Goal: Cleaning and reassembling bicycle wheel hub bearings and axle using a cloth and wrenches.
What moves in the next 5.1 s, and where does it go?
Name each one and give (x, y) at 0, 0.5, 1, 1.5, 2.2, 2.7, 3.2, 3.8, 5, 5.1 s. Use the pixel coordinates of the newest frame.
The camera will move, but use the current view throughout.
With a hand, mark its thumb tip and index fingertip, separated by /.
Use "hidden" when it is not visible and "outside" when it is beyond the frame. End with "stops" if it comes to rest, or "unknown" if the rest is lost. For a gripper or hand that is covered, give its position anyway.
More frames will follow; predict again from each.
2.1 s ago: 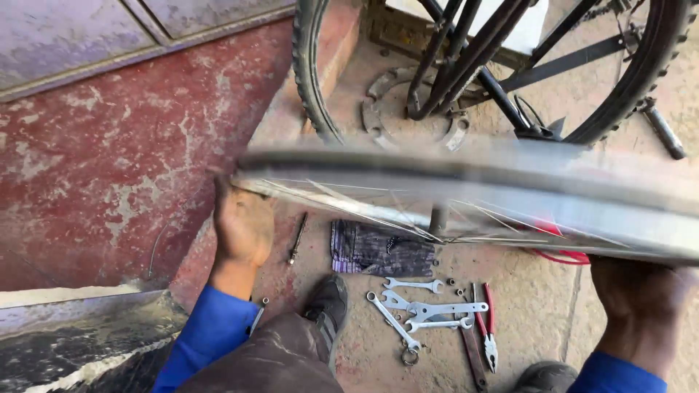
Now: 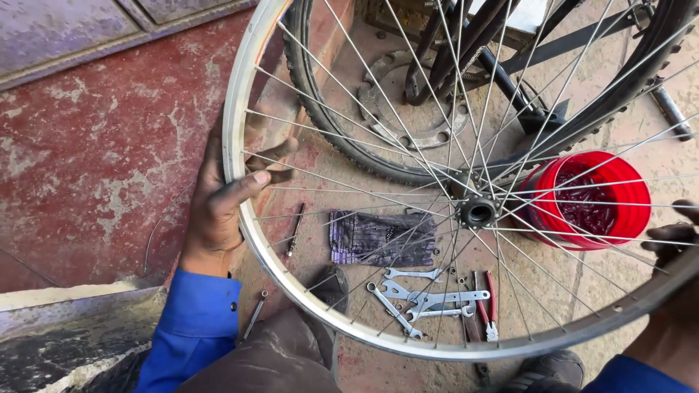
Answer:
silver spoked bicycle wheel rim: (472, 175) (450, 115) (435, 105) (434, 117) stops
left hand: (261, 182)/(240, 102) (283, 87)/(280, 58) (308, 88)/(305, 68) (345, 213)/(347, 200) (372, 226)/(374, 212) (369, 205)/(364, 207) (381, 213)/(380, 200) (380, 208)/(382, 203) (352, 216)/(350, 207) (356, 211)/(358, 208)
right hand: outside/(687, 204) (657, 154)/(645, 141) (596, 150)/(594, 134) (470, 220)/(472, 215) (420, 236)/(434, 239) (422, 241)/(426, 242) (413, 238)/(419, 233) (416, 239)/(427, 227) (413, 234)/(411, 230) (405, 231)/(409, 221)

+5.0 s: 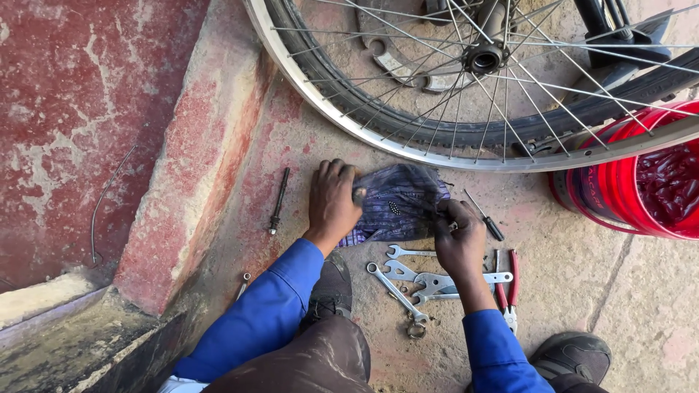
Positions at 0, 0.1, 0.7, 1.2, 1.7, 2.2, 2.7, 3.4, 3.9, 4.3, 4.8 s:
left hand: (360, 190)/(357, 179) (365, 186)/(367, 182) (385, 218)/(383, 184) (379, 226)/(382, 182) (379, 237)/(382, 183) (371, 231)/(380, 180) (379, 244)/(381, 181) (381, 246)/(381, 182) (371, 236)/(379, 182) stops
right hand: (438, 218)/(435, 214) (428, 214)/(433, 201) (423, 219)/(423, 213) (383, 235)/(393, 209) (375, 233)/(385, 205) (372, 229)/(384, 209) (405, 226)/(418, 223) (426, 212)/(424, 212) (390, 232)/(402, 212) (377, 254)/(387, 228) (389, 248)/(397, 226)

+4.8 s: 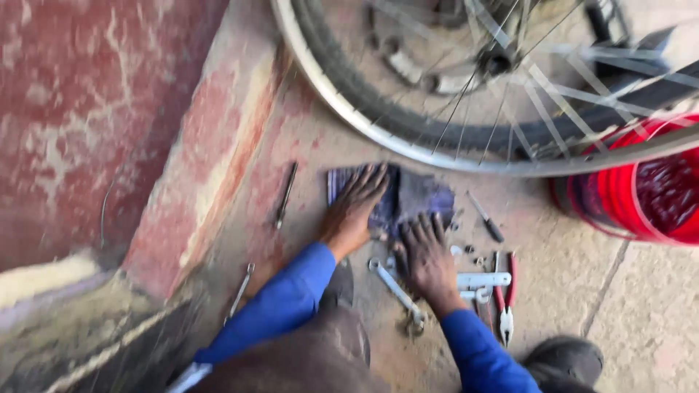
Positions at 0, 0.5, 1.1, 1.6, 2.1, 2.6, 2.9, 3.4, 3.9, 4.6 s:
left hand: (377, 232)/(388, 178) (381, 243)/(387, 178) (382, 242)/(387, 179) (383, 245)/(386, 179) (381, 244)/(371, 225) (369, 245)/(380, 223) (370, 235)/(382, 225) (375, 232)/(374, 229) (375, 232)/(375, 227) (392, 229)/(393, 220)
right hand: (393, 246)/(402, 225) (451, 202)/(444, 188) (413, 201)/(414, 196) (415, 236)/(434, 197) (412, 248)/(434, 197) (412, 236)/(428, 222) (415, 232)/(430, 233) (414, 235)/(424, 227) (425, 215)/(422, 210) (411, 230)/(419, 216)

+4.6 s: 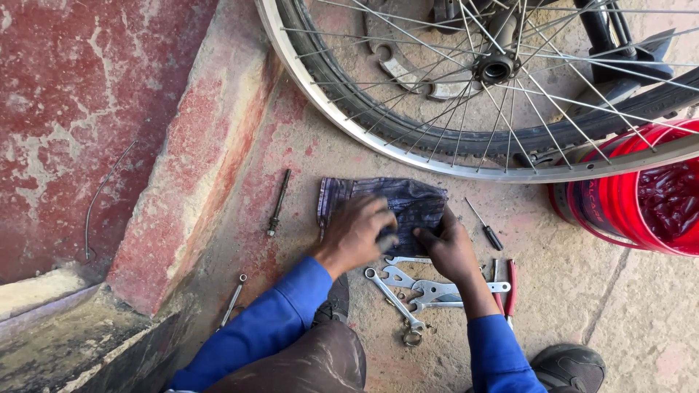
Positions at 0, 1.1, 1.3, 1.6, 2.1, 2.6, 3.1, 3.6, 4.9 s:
purple checked cloth: (387, 213) (384, 216) (386, 215) (387, 217) (387, 221) (388, 221) (384, 229) (378, 234) (377, 234)
left hand: (389, 234)/(390, 224) (372, 222)/(373, 219) (361, 197)/(364, 179) (373, 191)/(375, 187) (378, 208)/(375, 191) (376, 233)/(374, 195) (365, 234)/(372, 224) (358, 253)/(367, 241) (345, 249)/(351, 252)
right hand: (408, 234)/(416, 221) (414, 232)/(415, 229) (413, 219)/(415, 225) (422, 214)/(419, 228) (415, 226)/(437, 230) (413, 214)/(420, 201) (398, 247)/(387, 219) (364, 253)/(374, 223) (371, 262)/(372, 228)

